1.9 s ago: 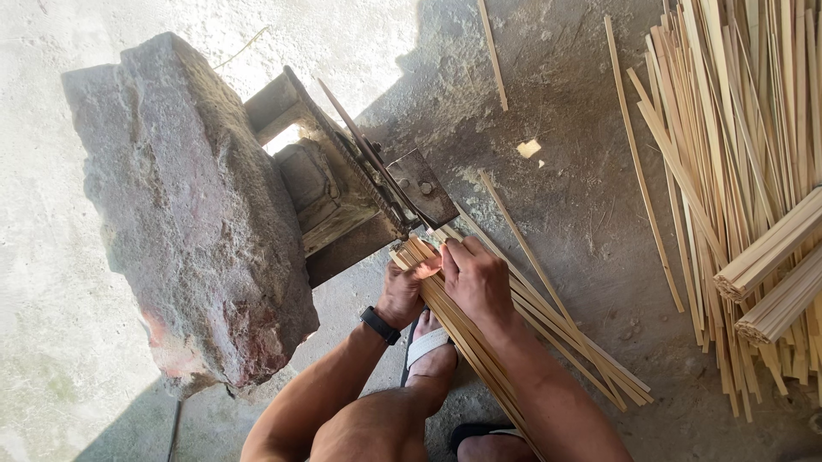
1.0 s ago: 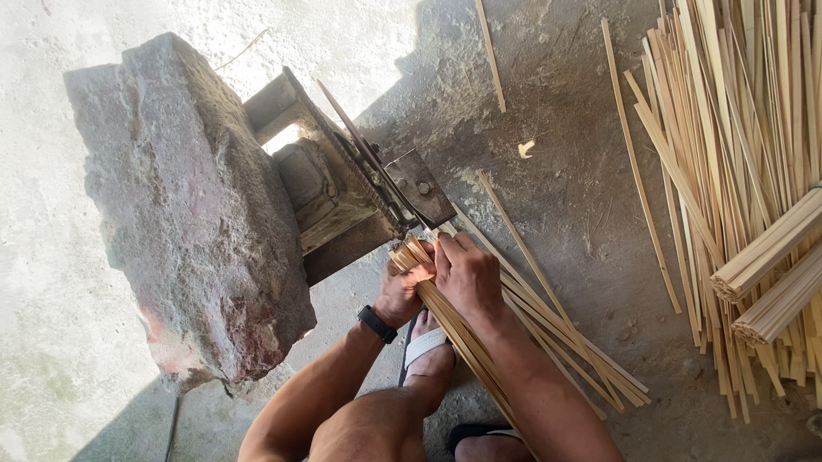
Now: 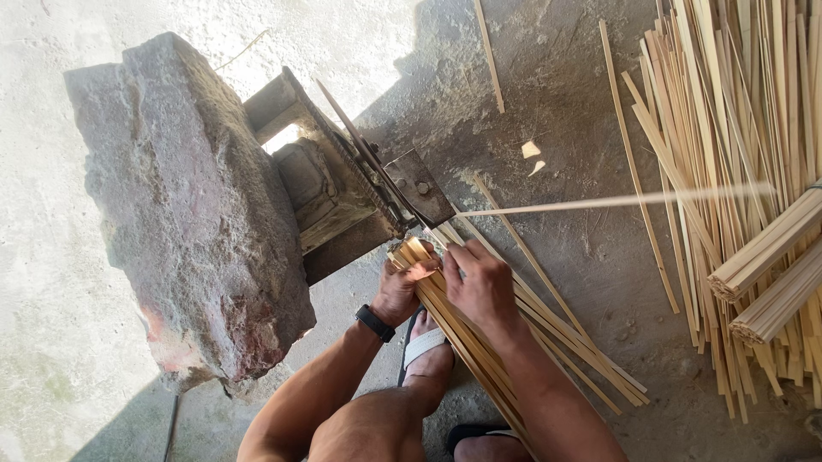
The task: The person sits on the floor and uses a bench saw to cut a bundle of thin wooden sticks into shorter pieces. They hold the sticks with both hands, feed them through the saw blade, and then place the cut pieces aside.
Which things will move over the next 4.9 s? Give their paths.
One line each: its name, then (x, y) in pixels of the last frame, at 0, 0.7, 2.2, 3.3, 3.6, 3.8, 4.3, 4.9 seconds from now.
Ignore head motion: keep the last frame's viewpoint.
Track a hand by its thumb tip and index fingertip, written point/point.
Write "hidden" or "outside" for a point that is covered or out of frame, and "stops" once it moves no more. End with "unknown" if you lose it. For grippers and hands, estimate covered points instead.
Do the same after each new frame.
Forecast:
thin flat wooden stick: (611, 201) (499, 127) hidden hidden hidden hidden hidden hidden
right hand: (447, 255)/(450, 247) (468, 193)/(461, 181) (434, 242)/(440, 246) (460, 262)/(464, 254) (465, 277)/(466, 269) (444, 251)/(447, 245) (472, 286)/(475, 275) (459, 258)/(463, 257)

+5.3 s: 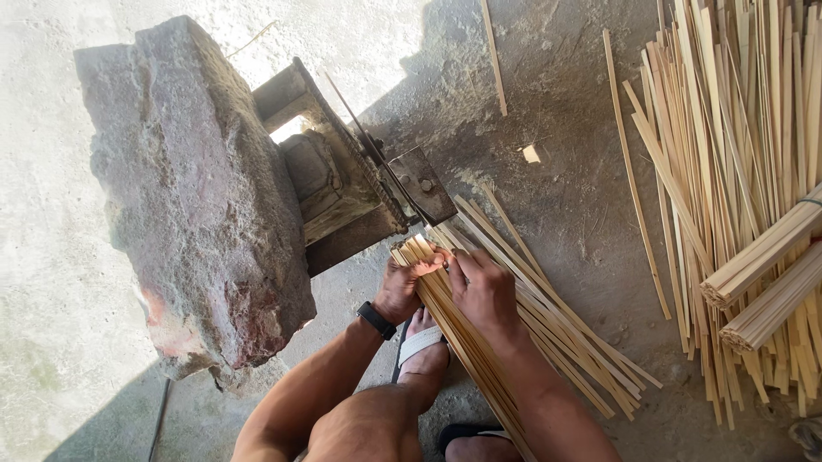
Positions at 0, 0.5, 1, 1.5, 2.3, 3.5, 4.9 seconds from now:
right hand: (453, 261)/(456, 261) (467, 284)/(477, 266) (453, 263)/(455, 255) (438, 242)/(443, 243) (434, 244)/(440, 244) (455, 261)/(459, 257) (432, 239)/(442, 244)

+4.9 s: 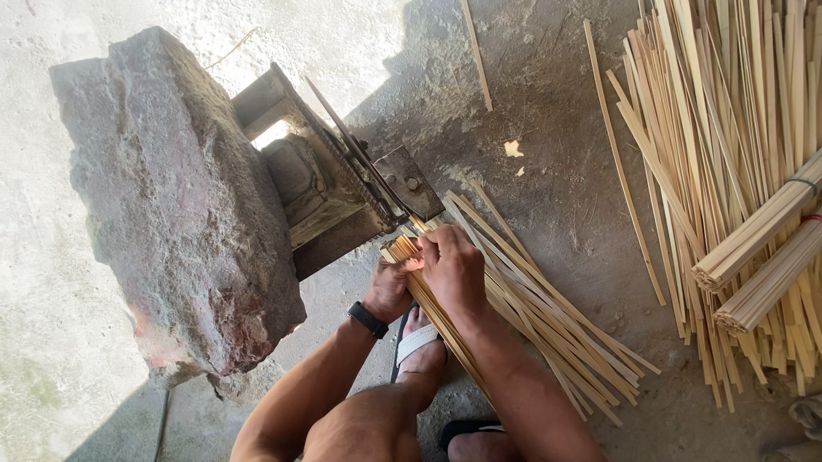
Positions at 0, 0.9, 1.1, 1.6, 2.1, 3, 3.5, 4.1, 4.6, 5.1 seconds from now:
untied bundle of thin wooden sticks: (447, 329) (470, 356) (477, 362) (500, 394) (466, 345) (459, 355) (453, 318) (449, 321) (452, 314) (448, 324)
left hand: (419, 255)/(422, 246) (429, 264)/(430, 253) (435, 277)/(434, 264) (448, 347)/(455, 321) (433, 270)/(432, 263) (426, 269)/(432, 270) (421, 244)/(421, 235) (424, 249)/(422, 242) (428, 245)/(428, 239) (424, 252)/(421, 244)
right hand: (420, 236)/(430, 241) (466, 315)/(473, 292) (462, 355)/(473, 315) (530, 425)/(536, 379) (447, 305)/(454, 285) (464, 288)/(465, 284) (427, 234)/(430, 239) (450, 262)/(450, 253) (464, 269)/(465, 251) (462, 288)/(465, 284)

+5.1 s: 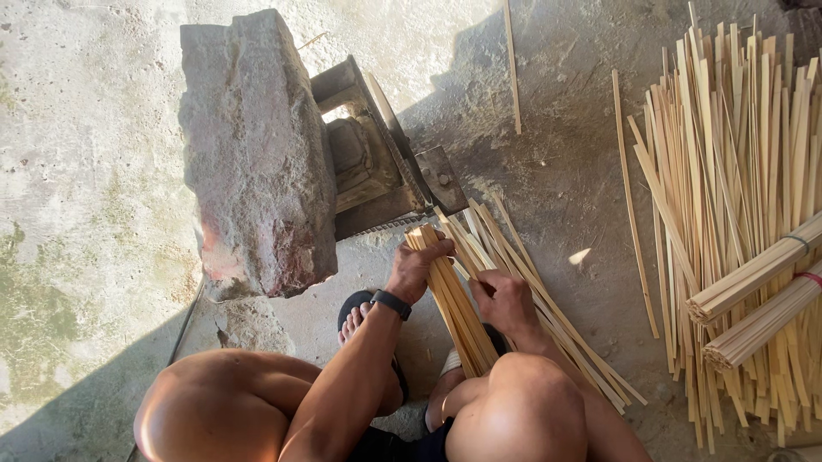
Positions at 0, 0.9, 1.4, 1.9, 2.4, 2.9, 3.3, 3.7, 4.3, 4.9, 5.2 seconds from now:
right hand: (474, 281)/(477, 279) (462, 244)/(464, 237) (481, 268)/(487, 250) (461, 242)/(464, 239) (479, 268)/(485, 255) (458, 242)/(462, 242) (479, 265)/(484, 257) (457, 239)/(459, 237) (480, 268)/(490, 245) (475, 262)/(478, 259) (449, 234)/(454, 236)

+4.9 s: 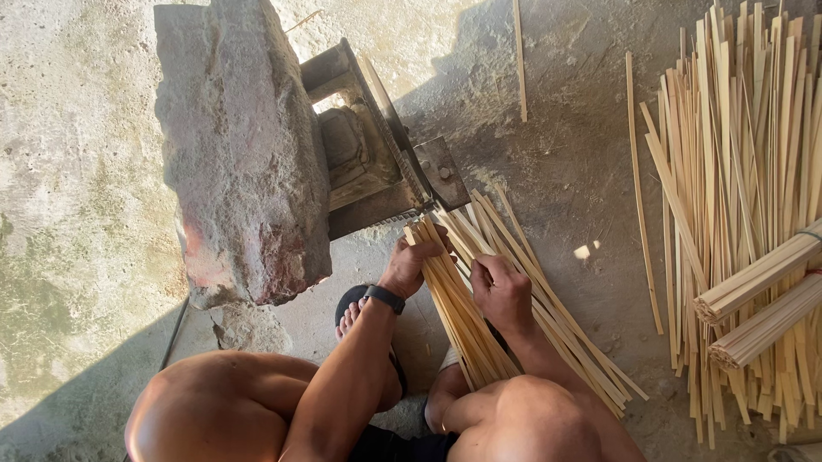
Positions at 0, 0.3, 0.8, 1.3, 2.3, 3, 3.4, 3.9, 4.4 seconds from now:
thin flat wooden stick: hidden hidden (487, 274) (558, 268) hidden hidden hidden hidden hidden
right hand: (476, 263)/(479, 259) (449, 233)/(454, 235) (477, 270)/(481, 265) (550, 265)/(552, 269) (457, 239)/(459, 229) (483, 267)/(483, 257) (477, 266)/(476, 254) (468, 249)/(473, 249) (480, 259)/(484, 248)

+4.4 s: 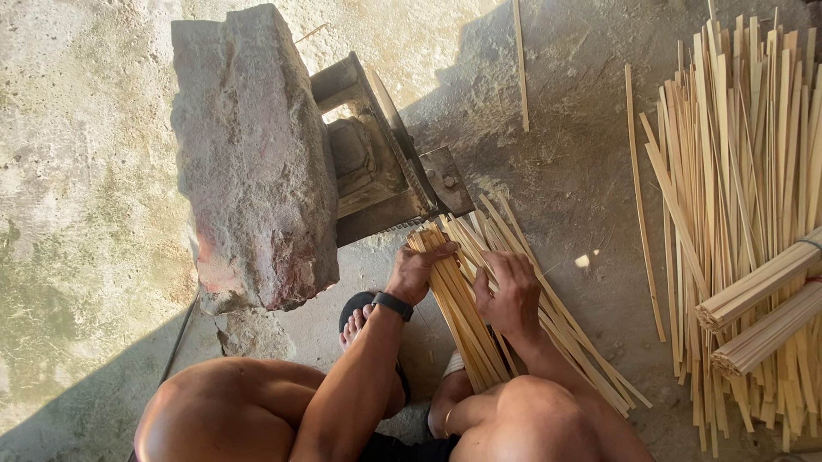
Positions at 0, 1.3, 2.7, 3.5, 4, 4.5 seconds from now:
right hand: (484, 265)/(487, 254) (473, 274)/(472, 269) (472, 268)/(474, 260) (478, 287)/(481, 269) (455, 238)/(458, 240) (475, 277)/(476, 270)

